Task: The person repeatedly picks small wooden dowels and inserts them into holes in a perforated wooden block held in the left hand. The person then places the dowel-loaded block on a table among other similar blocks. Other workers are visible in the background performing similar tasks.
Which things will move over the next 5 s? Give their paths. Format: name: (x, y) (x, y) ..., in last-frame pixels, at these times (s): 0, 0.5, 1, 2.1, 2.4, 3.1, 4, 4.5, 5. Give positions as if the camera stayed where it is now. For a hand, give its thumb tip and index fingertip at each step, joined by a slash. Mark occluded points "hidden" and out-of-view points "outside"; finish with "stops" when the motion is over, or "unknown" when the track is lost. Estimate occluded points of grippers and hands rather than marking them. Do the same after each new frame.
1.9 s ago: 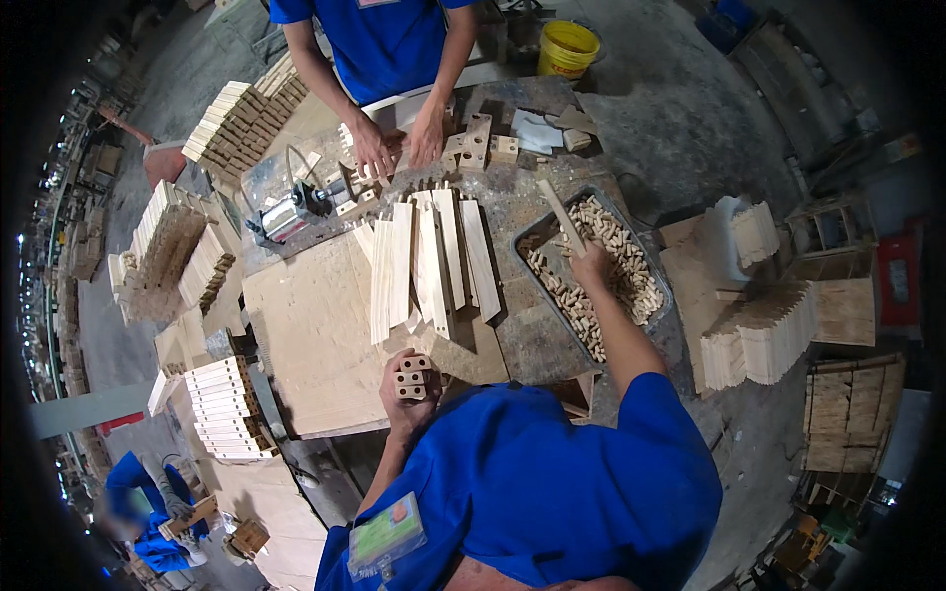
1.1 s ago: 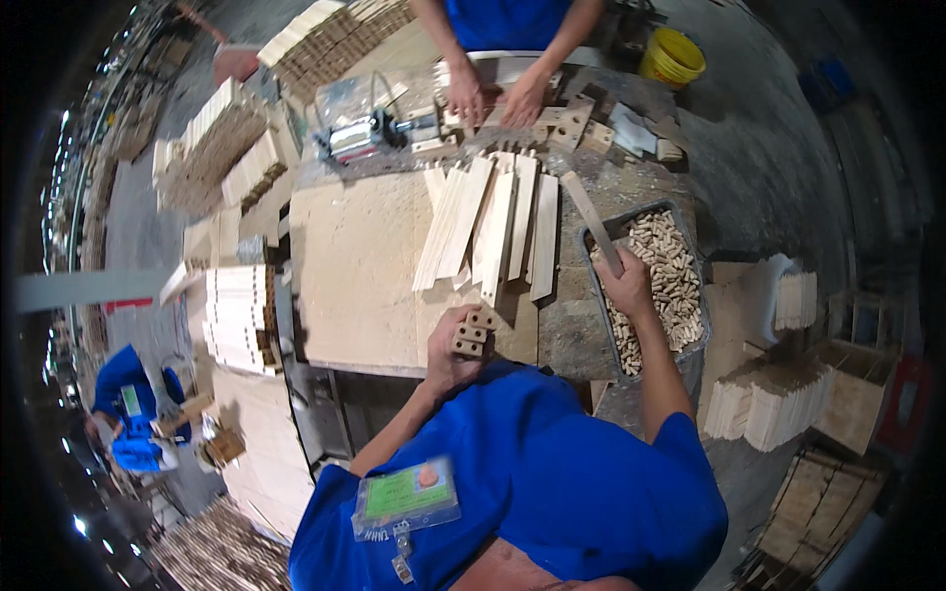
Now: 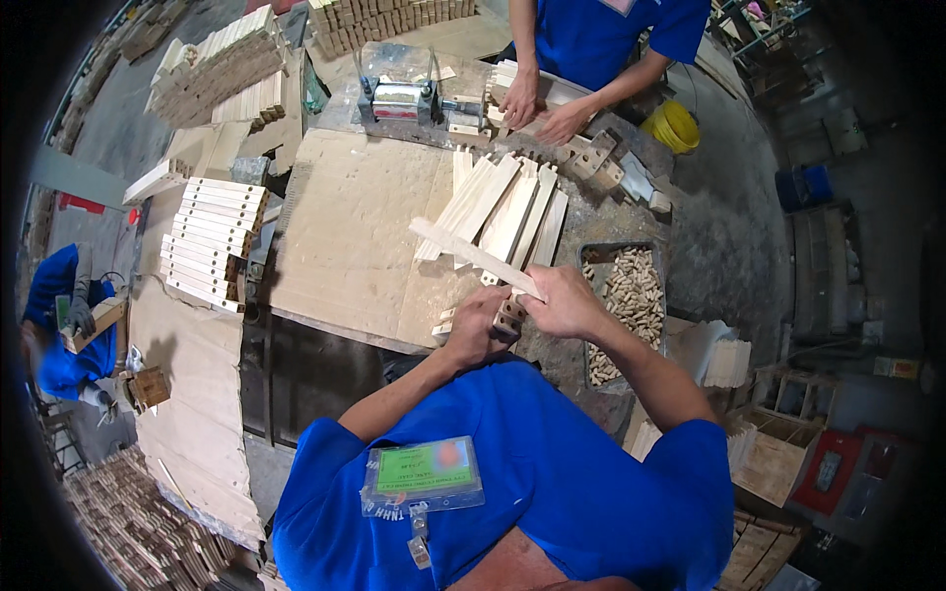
long wooden striking stick: (477, 257) (483, 255) (533, 251) (542, 206) (493, 261) (589, 263) (600, 269) (605, 263) (489, 272)
small bundle of drilled wooden slats: (506, 316) (486, 325) (471, 310) (447, 303) (436, 301) (388, 212) (478, 290) (501, 301) (509, 314)
left hand: (514, 329)/(515, 293) (500, 333)/(502, 303) (490, 317)/(484, 291) (472, 311)/(458, 278) (464, 308)/(448, 276) (417, 217)/(403, 201) (494, 301)/(495, 256) (518, 310)/(520, 273) (522, 321)/(526, 302)
right hand: (525, 299)/(531, 289) (501, 307)/(503, 303) (524, 295)/(523, 289) (542, 292)/(541, 262) (529, 321)/(534, 293) (582, 304)/(584, 305) (584, 295)/(588, 299) (589, 301)/(589, 296) (537, 304)/(541, 299)

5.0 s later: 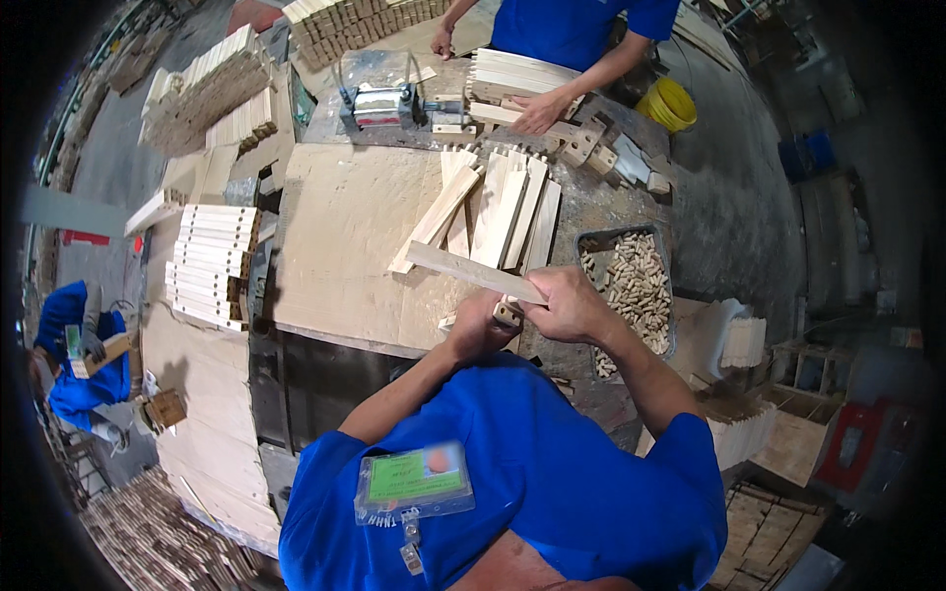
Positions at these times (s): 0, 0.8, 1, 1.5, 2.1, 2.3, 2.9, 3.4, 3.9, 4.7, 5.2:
long wooden striking stick: (476, 273) (478, 258) (517, 228) (474, 264) (499, 231) (604, 175) (490, 257) (623, 268) (604, 286) (551, 281) (565, 260)
small bundle of drilled wooden slats: (504, 313) (509, 306) (497, 298) (495, 305) (461, 290) (433, 283) (444, 286) (461, 200) (489, 296) (522, 295) (517, 263)
left hand: (518, 319)/(520, 299) (522, 316)/(524, 284) (512, 304)/(506, 272) (510, 305)/(504, 282) (484, 294)/(472, 269) (462, 285)/(447, 258) (468, 294)/(456, 265) (475, 221)/(442, 182) (505, 301)/(495, 268) (543, 311)/(534, 304) (532, 289)/(531, 270)
right hand: (527, 302)/(532, 296) (520, 298)/(529, 292) (523, 292)/(531, 283) (515, 297)/(520, 289) (520, 287)/(525, 271) (571, 280)/(574, 248) (525, 303)/(524, 277) (613, 297)/(621, 289) (601, 315)/(610, 311) (533, 313)/(531, 313) (527, 296)/(533, 298)

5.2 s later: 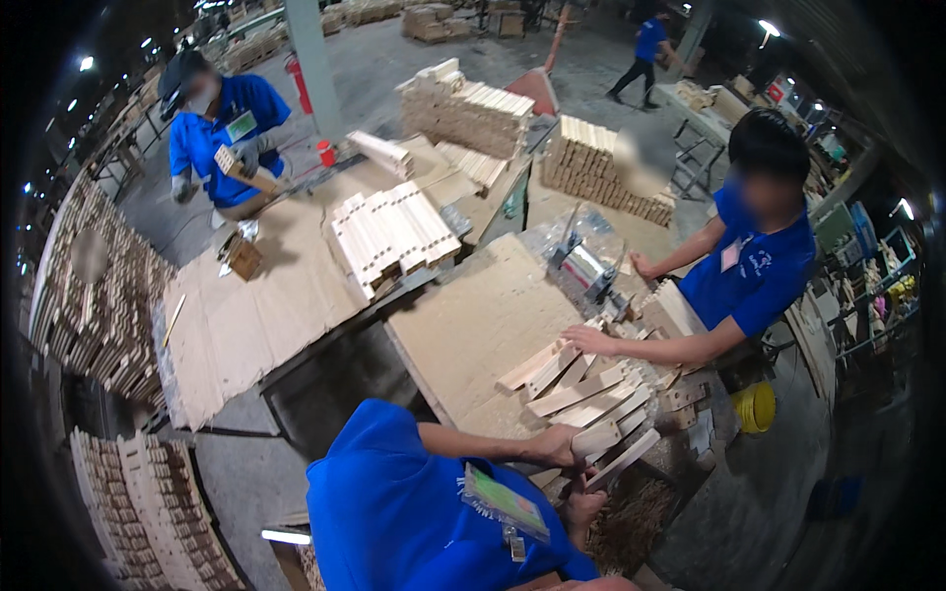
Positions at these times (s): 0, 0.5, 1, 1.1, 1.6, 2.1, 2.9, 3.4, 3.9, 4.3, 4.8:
long wooden striking stick: (621, 461) (625, 456) (602, 437) (599, 437) (622, 433) (628, 438) (579, 433) (581, 431) (593, 434) (654, 425) (615, 419)
small bundle of drilled wooden slats: (591, 440) (574, 429) (552, 443) (549, 443) (541, 448) (548, 446) (539, 448) (542, 442) (522, 407) (523, 405) (546, 386)
left hand: (587, 464)/(594, 452) (586, 454)/(587, 440) (555, 453)/(558, 439) (553, 453)/(557, 438) (547, 457)/(550, 445) (552, 458)/(553, 443) (548, 458)/(550, 444) (548, 454)/(550, 433) (536, 421)/(535, 408) (533, 421)/(532, 409) (547, 415)/(535, 390)
right hand: (578, 466)/(578, 471) (580, 460)/(582, 459) (601, 463)/(605, 456) (600, 466)/(604, 456) (592, 464)/(594, 463) (591, 456)/(593, 449) (574, 453)/(583, 452) (571, 447)/(581, 442) (574, 486)/(593, 470) (584, 478)/(606, 452) (591, 469)/(596, 459)

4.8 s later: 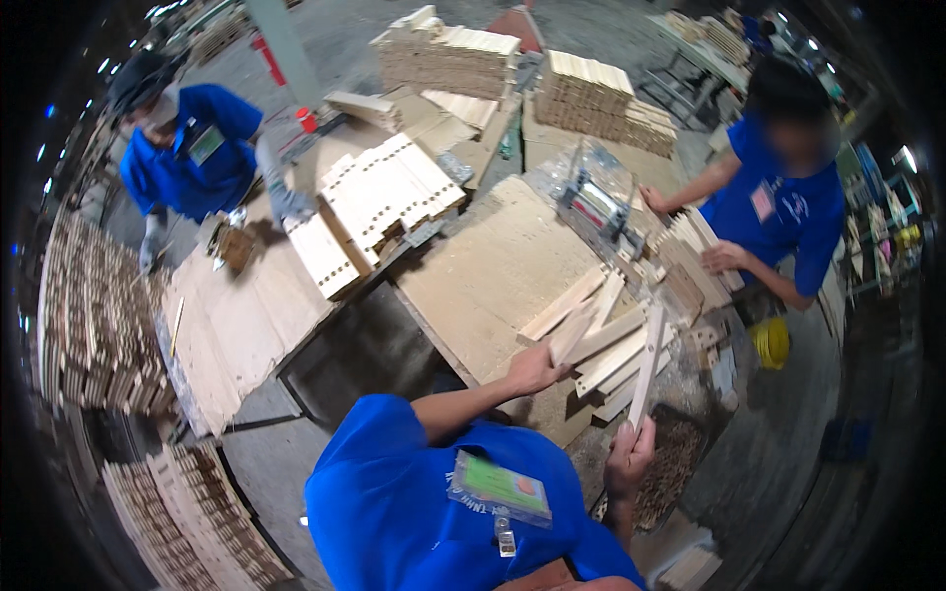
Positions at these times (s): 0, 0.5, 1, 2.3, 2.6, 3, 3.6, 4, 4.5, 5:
long wooden striking stick: (647, 369) (604, 361) (570, 327) (540, 294) (576, 317) (495, 389) (577, 383) (590, 390) (654, 470) (664, 457)
thick bundle of drilled wooden slats: (356, 211) (356, 211) (354, 203) (348, 211) (346, 250) (479, 416) (555, 397) (568, 400) (568, 397) (578, 401)
left hand: (574, 366)/(559, 340) (429, 225)/(385, 209) (386, 207)/(337, 207) (371, 209)/(329, 199) (341, 222)/(360, 232) (495, 356)/(514, 377) (535, 410)/(555, 361) (554, 438)/(585, 365) (557, 427)/(583, 377) (564, 431)/(591, 382)
right hand: (627, 423)/(630, 412) (596, 412)/(604, 403) (566, 371)/(574, 361) (538, 338)/(546, 332) (519, 360)/(527, 345) (474, 431)/(510, 362) (535, 424)/(585, 375) (563, 438)/(589, 383) (633, 477)/(624, 486) (647, 477)/(649, 475)

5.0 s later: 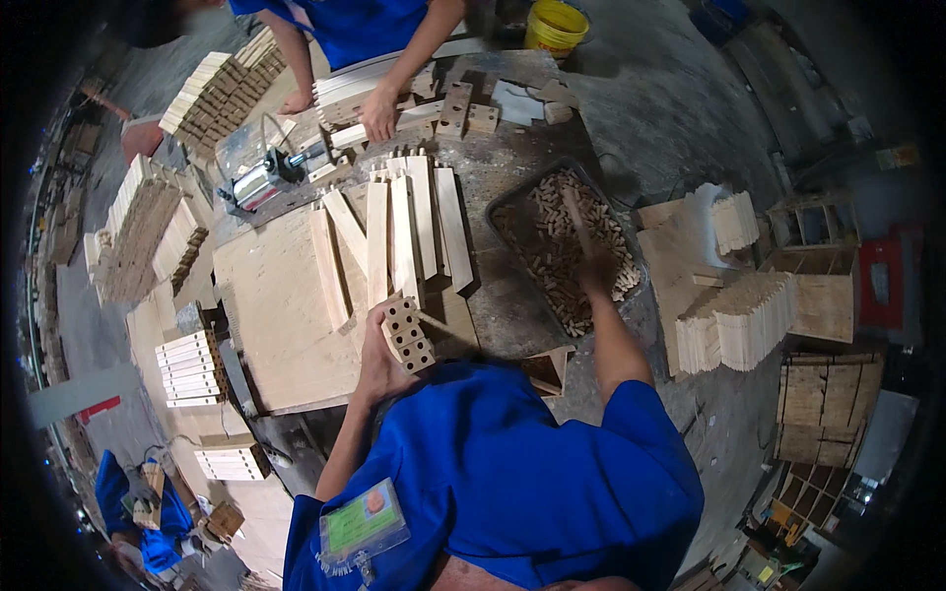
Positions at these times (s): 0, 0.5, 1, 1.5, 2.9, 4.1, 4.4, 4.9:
long wooden striking stick: (578, 225) (546, 216) (373, 310) (396, 282) (502, 225) (558, 231) (551, 225) (410, 271)
thick bundle of drilled wooden slats: (406, 335) (416, 333) (424, 333) (424, 330) (428, 328) (420, 332) (425, 330) (435, 325)
small wooden dowel: hidden (526, 259) (479, 278) (416, 303) hidden hidden hidden hidden
left hand: (436, 360)/(401, 304) (442, 362)/(408, 305) (446, 356)/(410, 295) (446, 359)/(404, 296) (448, 353)/(412, 296) (445, 357)/(406, 298) (451, 357)/(413, 297) (450, 350)/(420, 298)
right hand: (586, 256)/(587, 251) (535, 262)/(535, 261) (414, 314)/(412, 298) (430, 298)/(432, 284) (486, 283)/(483, 274) (546, 260)/(552, 251) (545, 251)/(552, 242) (438, 301)/(451, 283)

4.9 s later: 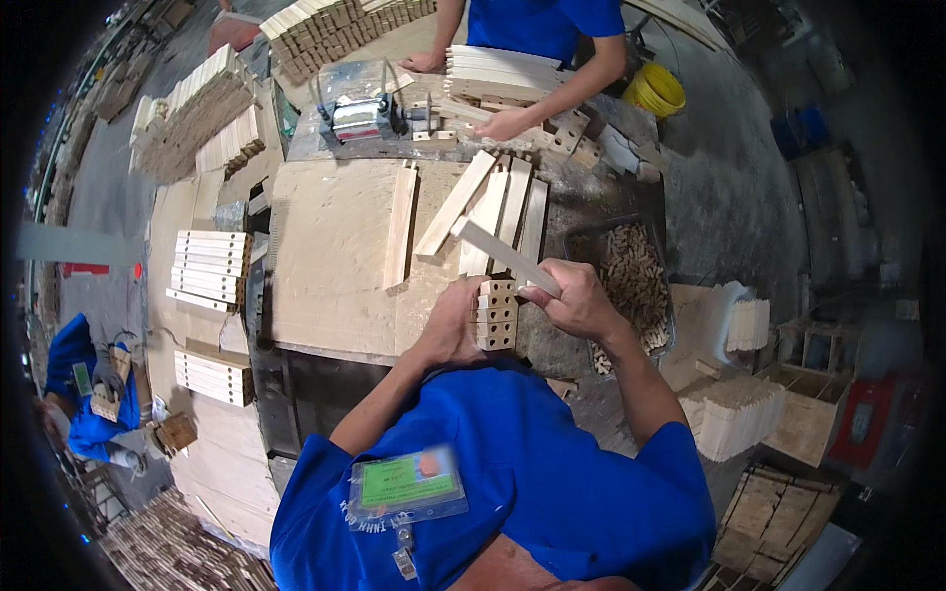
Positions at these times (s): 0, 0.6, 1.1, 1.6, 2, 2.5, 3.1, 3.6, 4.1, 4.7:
long wooden striking stick: (507, 257) (478, 267) (479, 240) (477, 261) (444, 297) (448, 290) (434, 291) (475, 272) (521, 257) (444, 231)
thick bundle of drilled wooden slats: (497, 315) (497, 314) (495, 311) (484, 315) (484, 319) (490, 312) (485, 313) (433, 302) (435, 310) (445, 313)
left hand: (500, 343)/(493, 285) (499, 346)/(488, 277) (497, 339)/(482, 280) (493, 339)/(471, 281) (497, 341)/(478, 286) (500, 337)/(478, 276) (497, 333)/(473, 279) (463, 338)/(419, 268) (464, 343)/(418, 273) (467, 343)/(430, 274)
right hand: (525, 293)/(537, 282) (516, 287)/(525, 280) (509, 279)/(510, 265) (507, 283)/(519, 278) (501, 291)/(496, 283) (501, 277)/(493, 270) (490, 288)/(485, 275) (528, 306)/(522, 268) (506, 315)/(501, 277) (460, 286)/(459, 261)

